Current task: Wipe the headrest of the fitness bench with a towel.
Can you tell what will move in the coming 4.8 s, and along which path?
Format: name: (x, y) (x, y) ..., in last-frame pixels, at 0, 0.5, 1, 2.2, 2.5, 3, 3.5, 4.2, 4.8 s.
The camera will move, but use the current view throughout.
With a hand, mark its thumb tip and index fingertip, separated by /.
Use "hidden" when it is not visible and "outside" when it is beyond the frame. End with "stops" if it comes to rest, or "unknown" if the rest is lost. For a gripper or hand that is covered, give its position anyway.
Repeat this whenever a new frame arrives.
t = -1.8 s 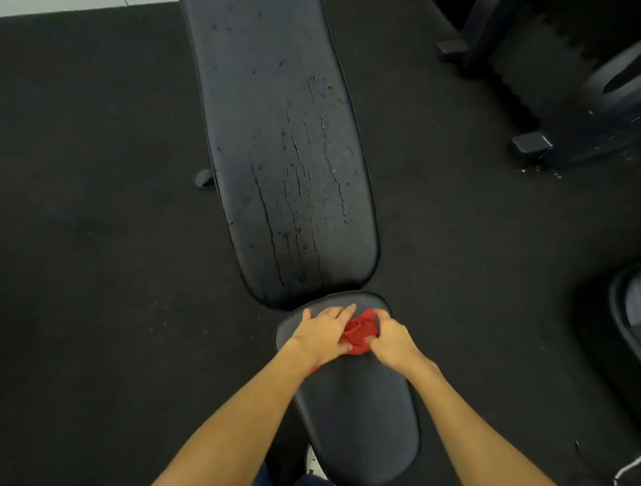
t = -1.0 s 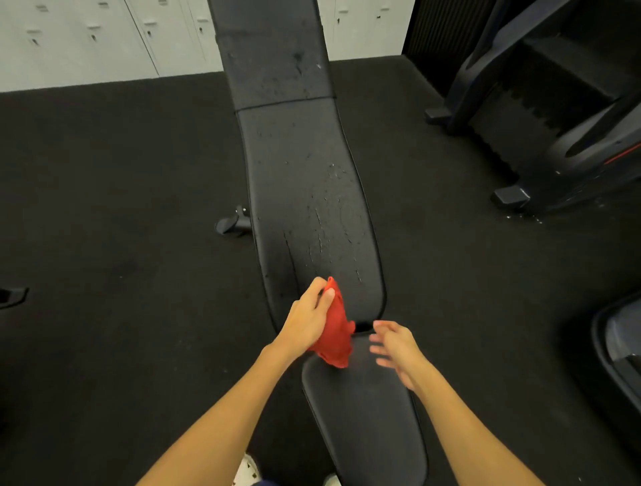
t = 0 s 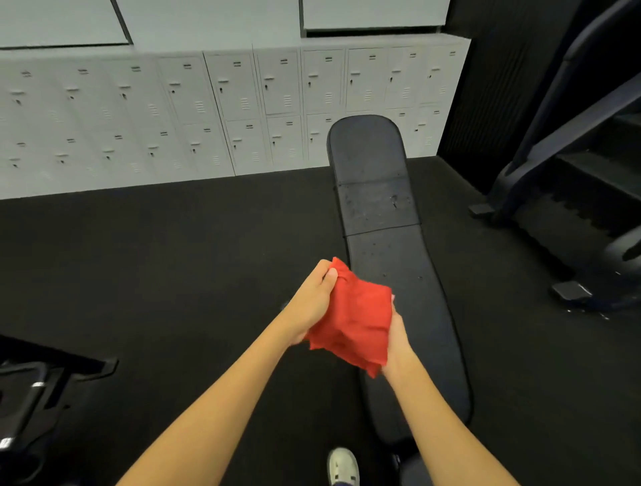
red towel: (355, 318) (339, 222) (363, 169) (400, 155) (398, 132) (400, 150) (372, 111) (385, 116) (403, 158)
left hand: (335, 266)/(342, 281) (321, 187)/(319, 202) (353, 154)/(356, 159) (354, 114)/(358, 118) stops
right hand: (381, 289)/(344, 295) (349, 192)/(331, 207) (366, 140)/(359, 152) (402, 148)/(398, 143) (399, 121)/(397, 127) (405, 145)/(399, 136) (365, 100)/(362, 110) (376, 103)/(372, 107) (403, 150)/(406, 148)

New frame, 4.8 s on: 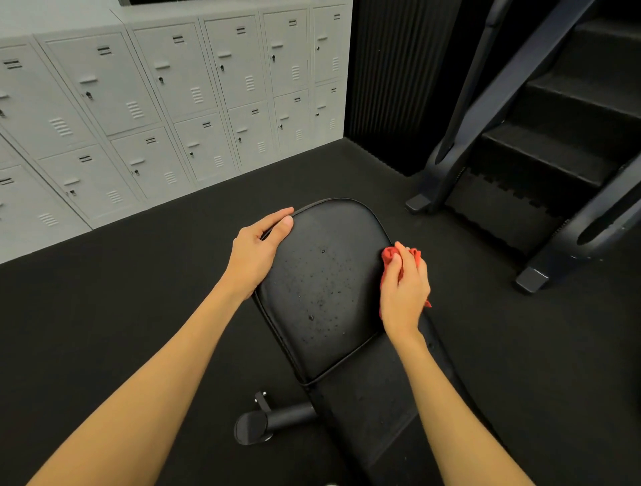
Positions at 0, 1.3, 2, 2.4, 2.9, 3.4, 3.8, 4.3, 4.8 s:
red towel: (401, 271) (300, 217) (293, 220) (298, 214) (315, 214) (287, 229) (340, 209) (336, 225) (302, 229)
left hand: (288, 216)/(294, 207) (250, 221)/(282, 228) (244, 255)/(274, 257) (244, 256)/(278, 262) (246, 256)/(285, 263) (247, 261)/(276, 267) (241, 262)/(279, 270) (248, 231)/(264, 223) (252, 240)/(272, 230)
right hand: (400, 259)/(397, 246) (256, 219)/(261, 232) (246, 220)/(255, 231) (259, 218)/(261, 231) (280, 211)/(280, 223) (246, 248)/(244, 245) (313, 201)/(312, 197) (320, 220)/(313, 202) (265, 227)/(261, 230)

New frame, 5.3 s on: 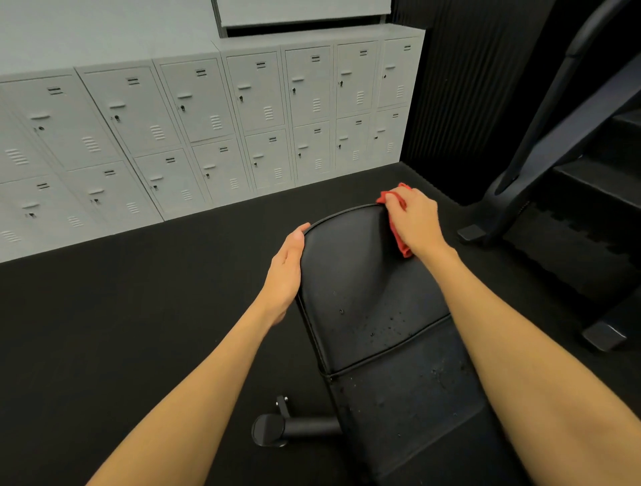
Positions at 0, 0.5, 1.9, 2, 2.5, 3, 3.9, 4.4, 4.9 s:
red towel: (399, 218) (346, 229) (404, 218) (407, 222) (385, 218) (415, 237) (433, 275) (347, 219) (408, 224)
right hand: (391, 194)/(381, 202) (308, 219)/(307, 220) (400, 200)/(387, 201) (408, 197)/(399, 202) (365, 200)/(356, 203) (413, 208)/(409, 208) (443, 244)/(431, 256) (308, 222)/(304, 220) (389, 201)/(383, 201)

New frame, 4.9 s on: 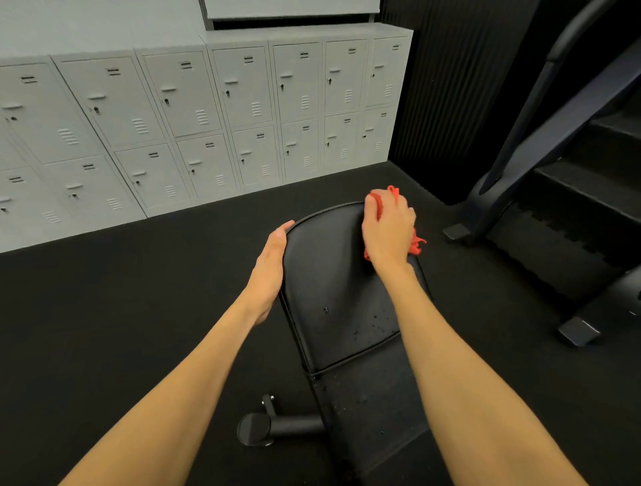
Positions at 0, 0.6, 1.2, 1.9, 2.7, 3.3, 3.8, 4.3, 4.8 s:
red towel: (393, 222) (305, 251) (338, 223) (342, 226) (363, 217) (353, 211) (316, 229) (315, 261) (335, 219)
left hand: (279, 223)/(298, 219) (257, 202)/(298, 204) (325, 234)/(353, 204) (356, 233)/(365, 219) (398, 221)/(399, 208) (388, 206)/(393, 194) (324, 233)/(337, 214) (330, 282)/(340, 268) (371, 207)/(374, 189)
right hand: (374, 198)/(368, 199) (311, 209)/(303, 192) (424, 203)/(416, 197) (407, 236)/(398, 248) (413, 237)/(400, 246) stops

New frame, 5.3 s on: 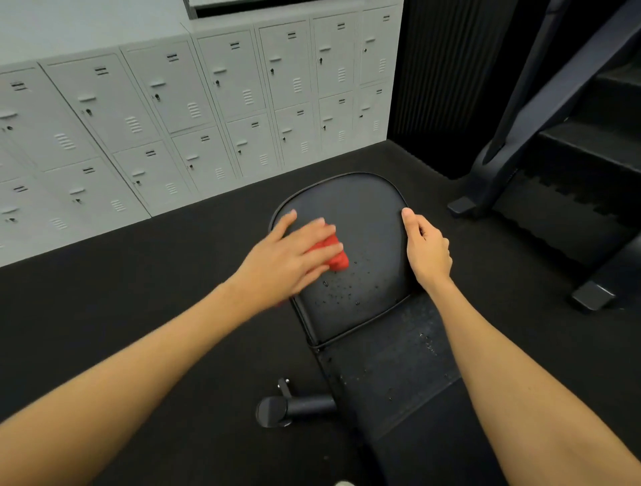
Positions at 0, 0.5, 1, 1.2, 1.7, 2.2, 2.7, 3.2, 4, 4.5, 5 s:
red towel: (317, 257) (314, 251) (301, 218) (300, 215) (306, 238) (326, 312) (310, 209) (335, 310) (323, 324) (309, 228) (328, 258)
left hand: (318, 266)/(330, 247) (324, 265)/(325, 247) (310, 216)/(317, 194) (320, 216)/(317, 193) (312, 243)/(322, 226) (350, 328)/(359, 306) (339, 193)/(338, 169) (339, 320)/(351, 304) (333, 342)/(343, 322) (344, 231)/(338, 208) (356, 259)/(366, 242)
right hand: (410, 207)/(398, 224) (410, 209)/(400, 234) (410, 210)/(403, 238) (410, 210)/(404, 238) (411, 211)/(402, 233) (410, 212)/(402, 234) (410, 211)/(405, 238) (412, 212)/(402, 235) (413, 213)/(403, 236) (414, 212)/(403, 236) (423, 217)/(419, 254)

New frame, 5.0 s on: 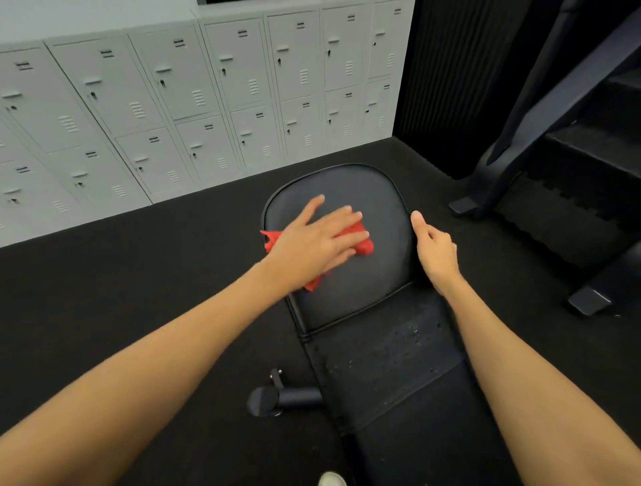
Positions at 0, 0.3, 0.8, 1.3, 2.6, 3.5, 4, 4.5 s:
red towel: (320, 248) (360, 219) (345, 214) (377, 275) (355, 264) (319, 275) (302, 205) (338, 282)
left hand: (348, 249)/(360, 233) (397, 215)/(394, 192) (371, 205)/(374, 192) (403, 283)/(416, 270) (389, 268)/(396, 247) (337, 281)/(350, 268) (320, 202)/(321, 181) (349, 265)/(359, 248)
right hand: (418, 211)/(413, 249) (427, 228)/(420, 248) (428, 237)/(415, 253) (440, 246)/(417, 256) (418, 220)/(409, 224) (424, 226)/(419, 229) (428, 224)/(415, 241) (407, 226)/(402, 215)

